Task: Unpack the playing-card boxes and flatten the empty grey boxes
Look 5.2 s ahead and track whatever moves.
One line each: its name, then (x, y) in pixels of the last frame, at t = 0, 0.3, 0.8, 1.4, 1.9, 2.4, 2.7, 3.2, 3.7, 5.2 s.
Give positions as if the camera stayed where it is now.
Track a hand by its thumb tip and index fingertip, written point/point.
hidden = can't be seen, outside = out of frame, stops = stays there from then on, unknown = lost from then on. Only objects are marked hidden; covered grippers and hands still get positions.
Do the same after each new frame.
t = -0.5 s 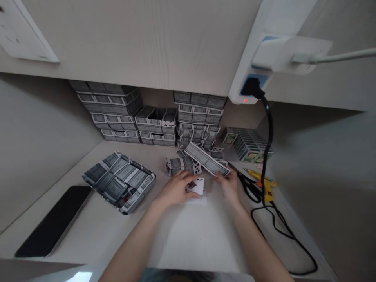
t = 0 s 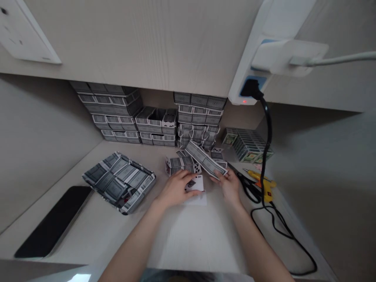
long grey folded-card strip: (206, 160) (204, 158) (171, 175) (185, 210) (183, 214) (182, 217) (182, 216) (184, 210) (187, 205) (181, 205)
three of spades card: hidden hidden hidden (199, 173) (207, 178) (208, 178) (209, 178) (216, 173) (208, 180) (204, 182)
left hand: (200, 194)/(201, 176) (199, 193)/(199, 177) (167, 159)/(177, 156) (201, 193)/(205, 194) (204, 193)/(205, 194) (205, 191)/(206, 191) (205, 190)/(206, 187) (196, 174)/(197, 176) (192, 171)/(192, 171) (194, 176)/(190, 170)
right hand: (217, 172)/(220, 169) (215, 173)/(219, 173) (196, 198)/(190, 201) (205, 179)/(204, 172) (203, 181)/(203, 181) (206, 178)/(207, 180) (209, 175)/(208, 176) (217, 171)/(219, 169) (206, 177)/(208, 175) (201, 182)/(203, 190)

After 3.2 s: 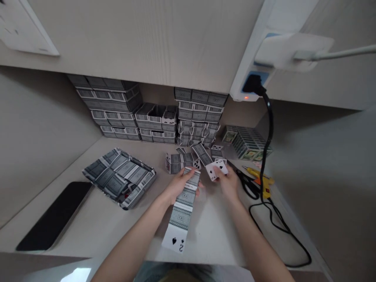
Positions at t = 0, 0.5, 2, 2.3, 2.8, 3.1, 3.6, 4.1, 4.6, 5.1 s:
long grey folded-card strip: (184, 205) (187, 200) (181, 200) (183, 203) (185, 195) (177, 186) (178, 178) (179, 182) (179, 185) (182, 190)
three of spades card: (216, 169) (208, 176) (204, 178) (204, 180) (198, 170) (184, 157) (182, 151) (192, 157) (195, 163) (202, 170)
ace of spades card: hidden hidden hidden hidden hidden (194, 185) (199, 175) (202, 173) (197, 183) (201, 188)
left hand: (196, 170)/(197, 172) (193, 167)/(192, 167) (194, 172)/(190, 166) (197, 174)/(193, 170) (191, 172)/(185, 163) (176, 163)/(169, 156) (177, 159)/(179, 160) (179, 161)/(179, 161) (181, 164)/(180, 162) (187, 169)/(186, 166)
right hand: (217, 168)/(218, 166) (206, 173)/(208, 172) (201, 178)/(203, 186) (200, 177)/(203, 190) (205, 175)/(197, 187) (192, 194)/(194, 175) (198, 185)/(204, 171) (204, 175)/(204, 169) (200, 181)/(196, 178) (203, 184)/(202, 189)

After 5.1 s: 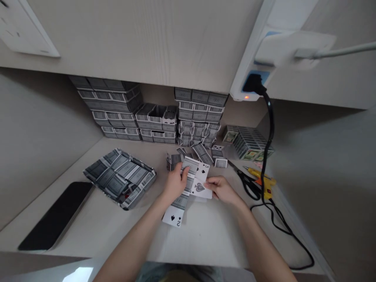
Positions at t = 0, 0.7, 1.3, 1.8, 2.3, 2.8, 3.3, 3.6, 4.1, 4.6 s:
long grey folded-card strip: (183, 190) (187, 194) (187, 189) (183, 185) (178, 181) (175, 177) (174, 177) (174, 177) (175, 176) (178, 181)
three of spades card: (203, 171) (206, 173) (199, 165) (193, 160) (188, 156) (179, 149) (179, 149) (179, 149) (179, 149) (190, 157)
ace of spades card: (201, 188) (202, 190) (199, 182) (194, 176) (190, 172) (184, 165) (184, 164) (184, 164) (184, 165) (190, 173)
king of hearts card: (195, 187) (195, 187) (195, 187) (195, 187) (196, 183) (199, 180) (198, 181) (198, 183) (195, 185) (197, 190)
left hand: (187, 169)/(186, 167) (192, 173)/(190, 171) (185, 170)/(183, 166) (179, 165)/(177, 162) (175, 161)/(173, 159) (166, 158)/(167, 157) (166, 157)/(166, 156) (166, 157)/(166, 156) (166, 158)/(166, 156) (176, 161)/(173, 158)
right hand: (203, 184)/(202, 190) (198, 183)/(201, 187) (199, 179)/(199, 186) (200, 179)/(198, 181) (195, 192)/(197, 177) (205, 177)/(205, 181) (202, 179)/(201, 181) (202, 179)/(200, 182) (200, 180)/(199, 183) (199, 185)/(198, 189)

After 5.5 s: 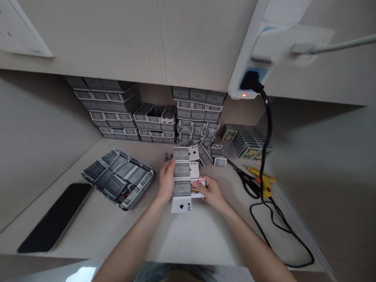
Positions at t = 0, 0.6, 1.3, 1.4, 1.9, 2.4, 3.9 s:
long grey folded-card strip: (182, 177) (189, 172) (191, 172) (192, 170) (196, 167) (195, 169) (184, 174)
three of spades card: (193, 153) (203, 149) (207, 149) (208, 147) (211, 145) (209, 146) (197, 150)
ace of spades card: (194, 169) (202, 165) (204, 166) (205, 165) (210, 162) (208, 163) (197, 166)
king of hearts card: (198, 188) (203, 184) (204, 184) (206, 183) (211, 179) (210, 180) (199, 185)
short grey folded-card strip: hidden hidden (126, 168) (126, 168) (128, 167) (127, 161) (205, 167)
left hand: (176, 162)/(179, 163) (188, 169)/(189, 167) (190, 170)/(191, 168) (191, 170)/(191, 166) (138, 172)/(130, 166) (125, 161)/(118, 162) (185, 166)/(187, 165)
right hand: (194, 183)/(196, 185) (200, 177)/(200, 187) (198, 181)/(197, 183) (199, 181)/(198, 176) (204, 179)/(205, 168) (203, 181)/(201, 173) (216, 168)/(208, 169)

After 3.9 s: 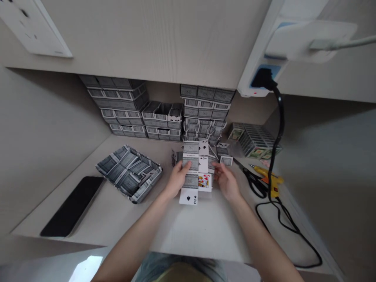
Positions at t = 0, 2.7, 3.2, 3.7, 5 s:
long grey folded-card strip: (190, 171) (191, 178) (191, 178) (191, 178) (191, 189)
three of spades card: (203, 147) (201, 162) (201, 162) (201, 162) hidden
ace of spades card: (203, 164) (202, 177) (202, 177) (202, 177) hidden
king of hearts card: (204, 182) (205, 191) (205, 191) (205, 191) (204, 195)
short grey folded-card strip: (211, 164) (215, 178) (216, 176) (220, 173) (198, 167)
left hand: (191, 163)/(193, 162) (133, 156)/(135, 149) (134, 177)/(136, 169) unknown
right hand: (222, 165)/(214, 166) (217, 167)/(218, 167) (219, 167)/(221, 165) (222, 165)/(223, 165) (201, 192)/(208, 186)

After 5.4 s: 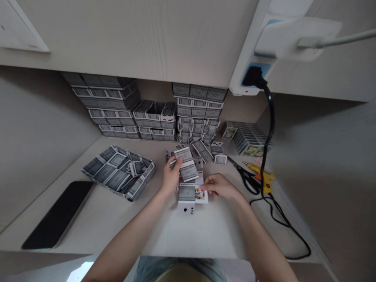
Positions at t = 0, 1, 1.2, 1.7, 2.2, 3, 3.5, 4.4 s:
long grey folded-card strip: (187, 189) (178, 189) (173, 191) stops
king of hearts card: (201, 194) (191, 194) (186, 194) stops
short grey folded-card strip: (186, 164) (182, 164) (182, 165) (181, 165) (176, 163) (176, 159) (180, 155) (182, 156)
queen of hearts card: hidden hidden (202, 186) (201, 184) (206, 166) (200, 179) (204, 170) (206, 166)
left hand: (183, 159)/(180, 158) (179, 159)/(177, 157) (179, 159)/(177, 158) (178, 159)/(176, 158) (171, 157)/(169, 157) (170, 156)/(166, 156) (181, 158)/(180, 156) (184, 160)/(185, 160)
right hand: (200, 188)/(206, 190) (198, 191)/(198, 174) (199, 204)/(195, 175) (200, 193)/(198, 178) (209, 174)/(215, 166) (205, 177)/(204, 176) (208, 170)/(209, 168) (215, 171)/(214, 165)

